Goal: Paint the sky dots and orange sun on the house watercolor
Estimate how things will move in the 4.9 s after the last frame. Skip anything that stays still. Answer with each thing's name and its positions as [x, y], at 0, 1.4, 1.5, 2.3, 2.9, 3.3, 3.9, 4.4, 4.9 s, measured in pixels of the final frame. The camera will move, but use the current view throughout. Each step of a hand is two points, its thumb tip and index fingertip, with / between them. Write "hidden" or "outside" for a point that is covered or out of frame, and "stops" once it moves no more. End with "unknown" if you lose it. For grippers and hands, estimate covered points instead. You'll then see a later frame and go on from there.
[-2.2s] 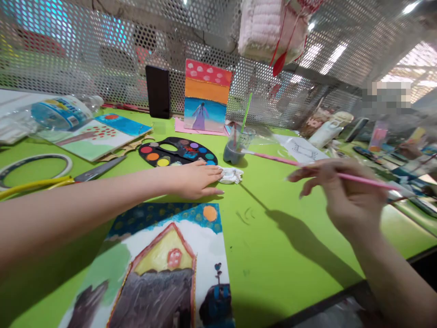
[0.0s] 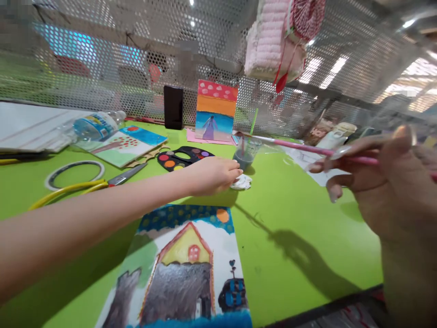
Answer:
pink paintbrush: [324, 152] [225, 139] [226, 138] [228, 138] [264, 150] [276, 174] [234, 124] [218, 136] [221, 137]
left hand: [233, 181]/[238, 178] [128, 196]/[127, 207] [127, 196]/[129, 206] [130, 196]/[128, 208] [129, 202]/[127, 212] [135, 213]/[120, 234] [137, 210]/[123, 230] [139, 216]/[130, 232] [139, 216]/[132, 232]
right hand: [390, 134]/[342, 156] [212, 144]/[212, 150] [213, 145]/[213, 149] [215, 142]/[216, 147] [264, 130]/[263, 148] [278, 158]/[271, 176] [215, 129]/[218, 140] [209, 142]/[210, 147] [211, 142]/[210, 147]

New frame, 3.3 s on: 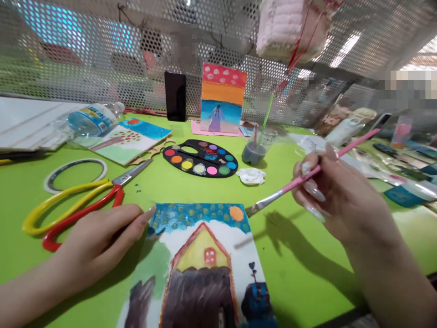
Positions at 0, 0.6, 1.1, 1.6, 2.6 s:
pink paintbrush: [313, 172] [251, 112] [229, 128] [231, 129] [242, 120]
left hand: [145, 218]/[130, 241] [147, 214]/[133, 237] [149, 220]/[140, 238] stops
right hand: [315, 152]/[306, 174] [229, 119]/[231, 132] [219, 134]/[220, 140] [221, 135]/[219, 140] [225, 124]/[225, 136]

